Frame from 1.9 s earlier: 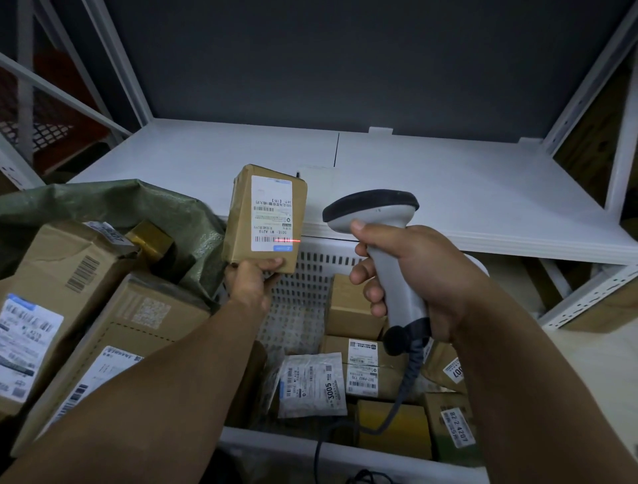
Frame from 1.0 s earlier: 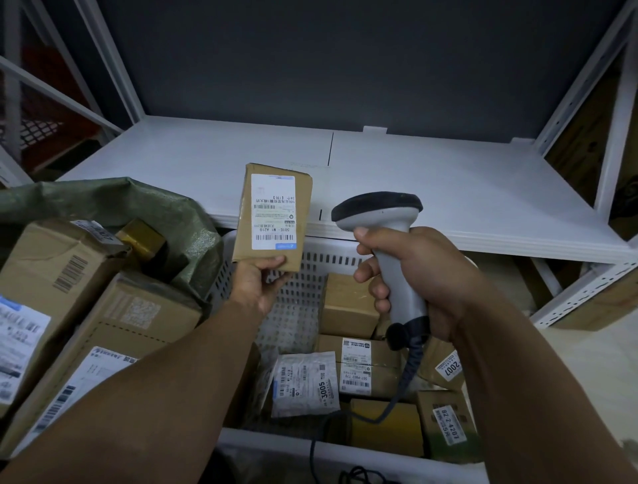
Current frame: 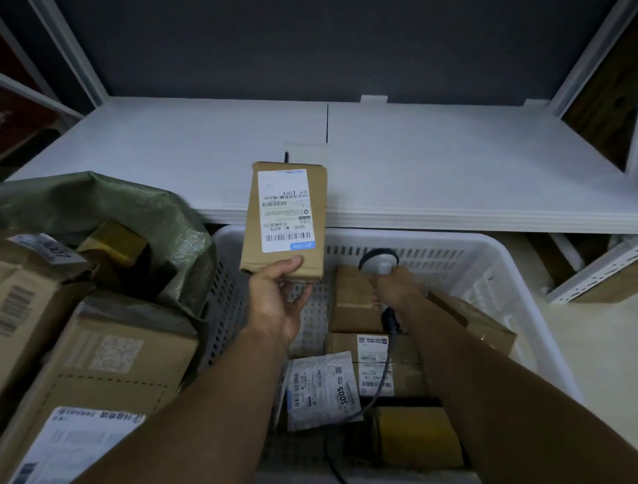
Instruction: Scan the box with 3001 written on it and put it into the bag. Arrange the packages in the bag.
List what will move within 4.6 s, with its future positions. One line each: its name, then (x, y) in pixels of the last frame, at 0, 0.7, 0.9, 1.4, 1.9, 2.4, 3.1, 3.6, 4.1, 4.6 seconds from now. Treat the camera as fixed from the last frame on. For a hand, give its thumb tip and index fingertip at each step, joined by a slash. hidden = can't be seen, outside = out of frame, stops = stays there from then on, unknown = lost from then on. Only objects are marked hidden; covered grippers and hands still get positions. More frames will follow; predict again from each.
brown cardboard box 3001: (285, 219) (290, 229) (288, 226) (245, 226) hidden hidden hidden hidden hidden hidden
gray corded barcode scanner: (382, 274) (377, 288) (377, 290) (366, 304) stops
green woven bag: (100, 289) (100, 289) (100, 289) (100, 289) (100, 289) (100, 289) (100, 289) (100, 289) outside outside
left hand: (306, 265)/(294, 246) (309, 272)/(299, 255) (306, 267)/(297, 251) (288, 270)/(279, 247) outside/(5, 206) outside outside outside outside unknown
right hand: (374, 282)/(378, 280) (374, 296)/(380, 293) (379, 289)/(382, 287) (328, 246)/(330, 260) outside/(24, 186) outside outside outside outside unknown

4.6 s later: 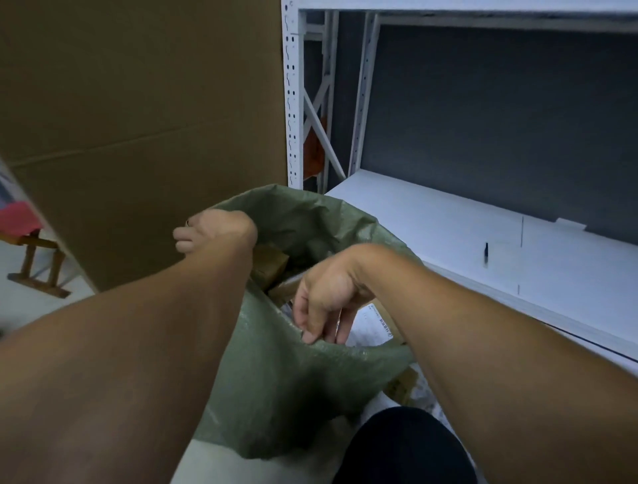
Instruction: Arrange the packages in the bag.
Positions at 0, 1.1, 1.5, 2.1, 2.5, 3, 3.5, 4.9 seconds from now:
green woven bag: (299, 324) (320, 305) (322, 298) (325, 284) (328, 269) (318, 289) (297, 296) (316, 307)
left hand: (217, 224)/(192, 226) (352, 213)/(340, 192) (346, 220)/(337, 191) (332, 179)/(326, 168) (315, 161)/(305, 147) (330, 195)/(321, 170) (350, 219)/(337, 208) (312, 218)/(284, 193)
right hand: (316, 341)/(311, 331) (419, 271)/(420, 267) (406, 272)/(405, 262) (443, 221)/(440, 220) (444, 197)/(442, 195) (429, 234)/(427, 232) (430, 254)/(433, 251) (384, 276)/(386, 278)

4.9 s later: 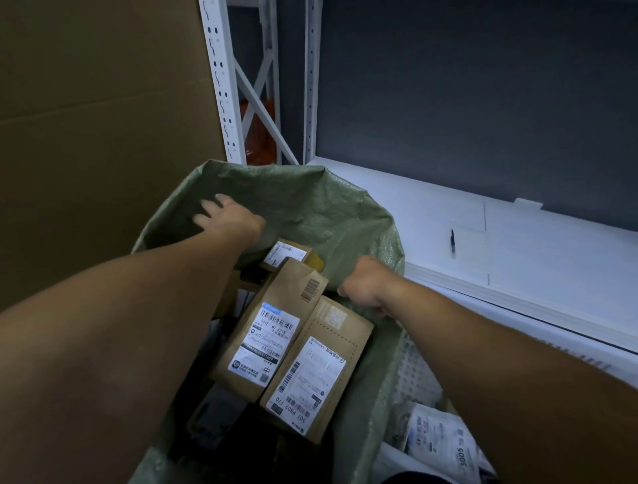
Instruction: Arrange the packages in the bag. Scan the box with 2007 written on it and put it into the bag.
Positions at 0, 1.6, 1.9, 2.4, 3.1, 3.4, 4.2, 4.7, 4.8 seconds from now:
gray corded barcode scanner: hidden (528, 365) (516, 368) (513, 367) (615, 397) outside outside (608, 358) (594, 340)
green woven bag: (274, 319) (384, 309) stops
brown cardboard box 2007: hidden (637, 452) (637, 452) (637, 452) (637, 452) (637, 452) outside (616, 418) (597, 395)
left hand: (253, 220)/(214, 191) (494, 360)/(458, 348) (470, 368)/(441, 351) (471, 381)/(442, 364) unknown
right hand: (346, 288)/(348, 290) (539, 384)/(527, 375) (519, 376)/(522, 363) (517, 381)/(525, 375) (627, 410)/(630, 415) outside outside (613, 377)/(610, 378) (605, 364)/(603, 364)

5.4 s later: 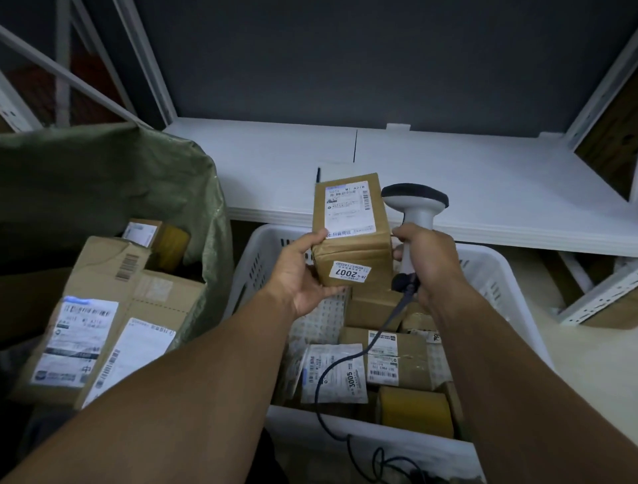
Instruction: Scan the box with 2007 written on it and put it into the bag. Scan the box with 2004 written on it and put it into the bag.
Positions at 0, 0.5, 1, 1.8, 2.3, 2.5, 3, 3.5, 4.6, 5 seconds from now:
gray corded barcode scanner: (415, 225) (413, 232) (406, 225) (415, 222) (371, 192) (339, 186) (306, 198) (354, 220) (436, 290) (434, 293)
brown cardboard box 2007: (351, 230) (331, 246) (317, 242) (313, 236) (238, 155) (141, 150) (23, 362) stops
left hand: (333, 236)/(337, 238) (318, 290)/(322, 274) (308, 288)/(315, 268) (314, 279)/(307, 256) (279, 194)/(270, 180) (213, 171)/(198, 178) (138, 208)/(124, 224) (281, 222)/(279, 214) (402, 420)/(422, 389) (402, 417)/(415, 377)
right hand: (395, 233)/(396, 238) (390, 237)/(390, 236) (382, 225)/(383, 230) (391, 225)/(392, 227) (343, 204)/(351, 199) (311, 201)/(319, 197) (285, 217)/(292, 211) (337, 228)/(337, 230) (417, 292)/(421, 300) (415, 293)/(417, 301)

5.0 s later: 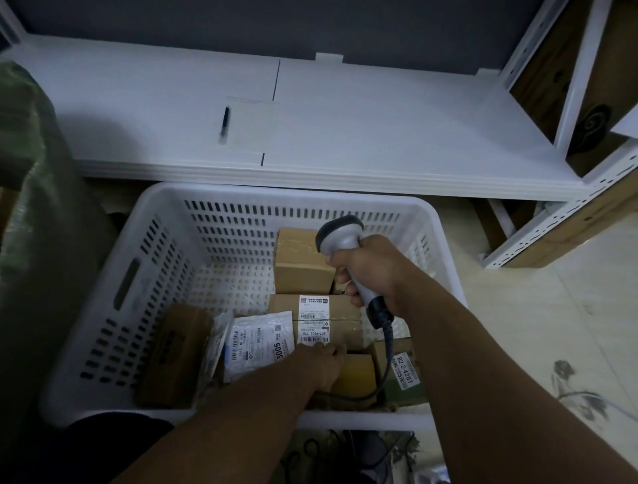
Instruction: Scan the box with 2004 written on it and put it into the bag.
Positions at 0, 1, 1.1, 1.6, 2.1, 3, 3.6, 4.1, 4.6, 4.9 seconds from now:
gray corded barcode scanner: (351, 257) (311, 207) (307, 203) (308, 165) (312, 165) (297, 187) (299, 199) (308, 199) (319, 200) (322, 200)
yellow-taped box 2004: (348, 378) (206, 217) (211, 213) (238, 176) (247, 202) (197, 181) (184, 187) stops
left hand: (328, 385)/(344, 341) (171, 219)/(213, 226) (170, 222)/(213, 225) (208, 208)/(249, 208) (211, 193)/(248, 206) (208, 231)/(212, 202) (193, 229)/(193, 208) (192, 229)/(183, 209) (184, 231)/(184, 208) (184, 228)/(182, 206)
right hand: (329, 260)/(333, 268) (285, 207)/(289, 219) (285, 201)/(289, 213) (283, 153)/(281, 150) (291, 161)/(290, 158) (263, 173)/(269, 191) (263, 189)/(271, 204) (271, 187)/(280, 200) (284, 187)/(292, 200) (287, 188)/(295, 202)

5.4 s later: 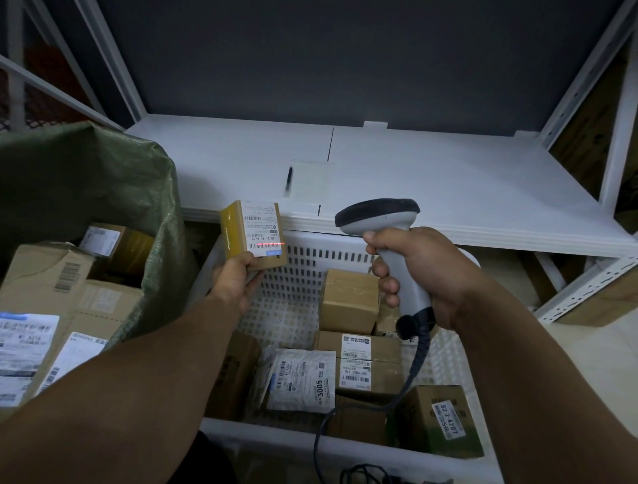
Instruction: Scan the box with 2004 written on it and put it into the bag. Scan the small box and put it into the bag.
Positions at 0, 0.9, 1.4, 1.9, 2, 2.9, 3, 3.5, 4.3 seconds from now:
gray corded barcode scanner: (390, 250) (349, 215) (272, 203) (265, 209) (268, 211) (321, 260) (326, 259) (328, 262) (343, 254)
yellow-taped box 2004: (254, 234) (266, 207) (124, 160) (132, 196) (134, 204) (145, 260) stops
small narrow brown box: (233, 376) (233, 376) (233, 376) (233, 376) (233, 376) (233, 376) (233, 376) (235, 381) (258, 333)
left hand: (257, 267)/(249, 251) (254, 240)/(258, 223) (109, 175)/(136, 180) (99, 213)/(154, 201) (109, 207)/(159, 197) (266, 318)/(262, 319) (261, 320)/(255, 322) (265, 351)/(254, 351) (280, 312)/(256, 307)
right hand: (363, 238)/(368, 249) (317, 202)/(322, 211) (243, 202)/(250, 206) (235, 209)/(244, 214) (237, 209)/(247, 216) (302, 265)/(305, 269) (307, 264)/(309, 268) (312, 266)/(313, 268) (324, 259)/(325, 261)

